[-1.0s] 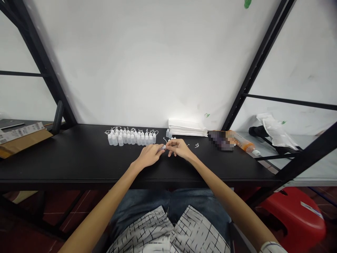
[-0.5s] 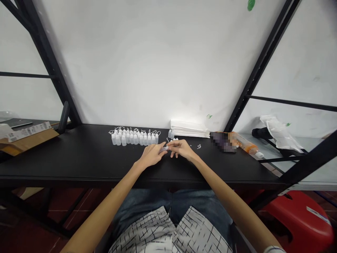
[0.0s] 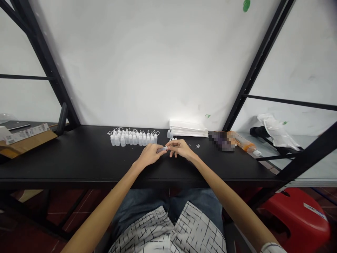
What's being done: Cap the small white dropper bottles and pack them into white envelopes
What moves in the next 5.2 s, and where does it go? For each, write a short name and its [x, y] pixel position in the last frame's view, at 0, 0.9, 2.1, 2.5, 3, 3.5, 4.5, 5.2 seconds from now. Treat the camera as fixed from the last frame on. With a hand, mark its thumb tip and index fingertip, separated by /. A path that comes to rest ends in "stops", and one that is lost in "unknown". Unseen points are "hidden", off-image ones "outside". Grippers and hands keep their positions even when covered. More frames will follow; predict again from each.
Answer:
small white dropper bottle: [162, 149] [162, 148] [162, 148] [162, 147] [163, 146] [164, 146] [165, 146] [159, 142]
thin white cap tether: [167, 147] [167, 147] [168, 146] [167, 146] [168, 146] [167, 146] [168, 145] [166, 139]
left hand: [166, 151]/[164, 153] [162, 149]/[166, 151] [166, 148]/[168, 148] [164, 149]/[166, 150] [164, 148]/[169, 147] [165, 146]/[167, 145] [164, 146]/[168, 145] [165, 141]/[164, 140]
right hand: [166, 148]/[165, 147] [166, 148]/[165, 148] [166, 148]/[167, 147] [167, 148]/[165, 148] [168, 148]/[168, 148] [167, 146]/[167, 145] [167, 147]/[168, 148] [180, 128]/[180, 130]

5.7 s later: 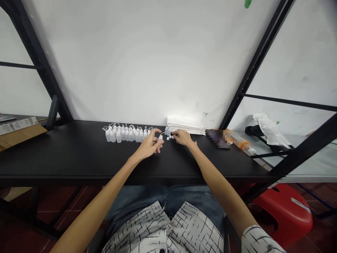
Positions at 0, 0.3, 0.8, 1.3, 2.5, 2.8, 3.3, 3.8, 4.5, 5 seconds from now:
small white dropper bottle: [160, 140] [160, 139] [160, 139] [161, 142] [159, 142] [160, 143] [165, 150] [166, 152] stops
small white needle-tip cap: [173, 136] [174, 137] [172, 131] [166, 138] [165, 141] [165, 142] [171, 151] [172, 152] stops
left hand: [164, 141]/[162, 133] [164, 140]/[166, 133] [165, 141]/[160, 139] [165, 143]/[162, 142] [163, 143]/[161, 140] [164, 145]/[162, 144] [169, 153]/[168, 151] stops
right hand: [175, 136]/[172, 135] [177, 136]/[173, 136] [175, 131]/[174, 132] [168, 136]/[168, 137] [164, 139]/[165, 140] [164, 142]/[166, 144] [172, 148]/[172, 154] [174, 151]/[172, 155] stops

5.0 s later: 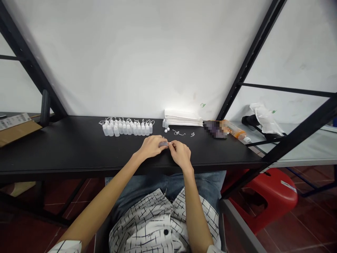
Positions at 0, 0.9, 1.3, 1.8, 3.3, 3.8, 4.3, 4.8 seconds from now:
left hand: [167, 145]/[167, 144] [164, 143]/[163, 142] [164, 144]/[165, 143] [165, 144]/[168, 142] [168, 140]/[169, 137] [166, 139]/[166, 138] [168, 141]/[168, 140] [167, 142]/[168, 140]
right hand: [170, 143]/[169, 146] [166, 140]/[165, 140] [168, 143]/[166, 142] [169, 140]/[168, 148] [170, 135]/[169, 144] [167, 140]/[166, 140] [169, 140]/[168, 145] [169, 141]/[167, 145]

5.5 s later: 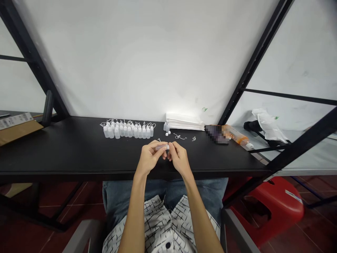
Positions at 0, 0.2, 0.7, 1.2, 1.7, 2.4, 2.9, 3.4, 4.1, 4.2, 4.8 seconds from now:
small white dropper bottle: [162, 148] [162, 148] [162, 147] [161, 146] [162, 147] [164, 144] [165, 137] [160, 141] stops
thin white cap tether: [160, 140] [159, 140] [158, 140] [158, 140] [159, 140] [161, 137] [166, 137] [170, 137] [168, 141] stops
small white needle-tip cap: [167, 147] [167, 148] [168, 146] [167, 146] [168, 146] [170, 144] [172, 138] [166, 139] [164, 139] [165, 139] [166, 142]
left hand: [169, 148]/[170, 146] [169, 147]/[169, 146] [169, 146]/[169, 144] [169, 147]/[169, 144] [169, 147]/[169, 144] [170, 145]/[171, 141] [170, 140]/[173, 137] [164, 144]/[166, 137] [166, 141]/[165, 143] [165, 139]/[165, 144] [165, 141]/[165, 146]
right hand: [170, 144]/[169, 153] [169, 142]/[169, 154] [168, 142]/[169, 154] [169, 142]/[170, 152] [170, 144]/[168, 152] [171, 138]/[172, 150] [171, 134]/[171, 142] [169, 138]/[168, 135] [170, 139]/[171, 140] stops

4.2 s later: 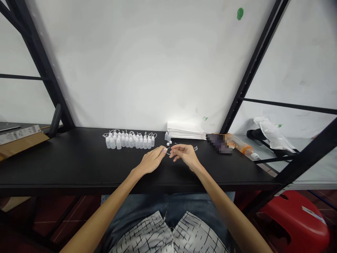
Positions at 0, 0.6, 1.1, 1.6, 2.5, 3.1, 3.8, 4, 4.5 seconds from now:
small white dropper bottle: [163, 152] [163, 154] [163, 153] [164, 153] [163, 154] [155, 152] [123, 152] [123, 151] [120, 147]
thin white cap tether: [168, 154] [169, 153] [169, 154] [170, 154] [168, 154] [160, 147] [126, 146] [126, 144] [123, 140]
small white needle-tip cap: [166, 149] [167, 152] [167, 152] [167, 153] [167, 152] [156, 148] [122, 147] [123, 146] [121, 143]
left hand: [166, 150]/[166, 155] [166, 152]/[166, 157] [166, 152]/[166, 157] [166, 152]/[166, 157] [166, 152]/[167, 157] [159, 149]/[158, 149] [126, 149]/[124, 148] [126, 151]/[124, 151] [124, 149]/[119, 153]

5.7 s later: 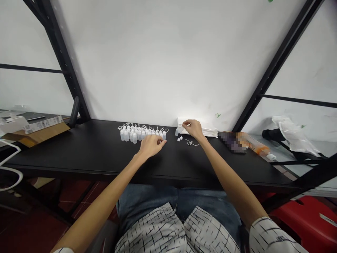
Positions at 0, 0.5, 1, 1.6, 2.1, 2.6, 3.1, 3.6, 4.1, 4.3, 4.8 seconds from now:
small white dropper bottle: [181, 130] [171, 138] [170, 145] [171, 143] [174, 142] [174, 143] stops
thin white cap tether: [189, 141] [189, 141] [190, 141] [186, 138] [180, 139] [178, 138] [174, 135] [179, 139] [178, 140] [178, 142] [177, 143]
left hand: [166, 140]/[162, 145] [171, 141]/[171, 137] [171, 147]/[168, 147] [174, 144]/[170, 145] [178, 143]/[173, 145] [178, 145]/[173, 147] stops
right hand: [183, 126]/[182, 126] [179, 130]/[178, 132] [190, 140]/[190, 140] [188, 134]/[189, 134] [180, 138]/[180, 137] [177, 138]/[177, 138] [178, 140]/[179, 139] [179, 143]/[179, 141] [179, 142]/[177, 141] [179, 143]/[177, 142] [178, 145]/[175, 143]

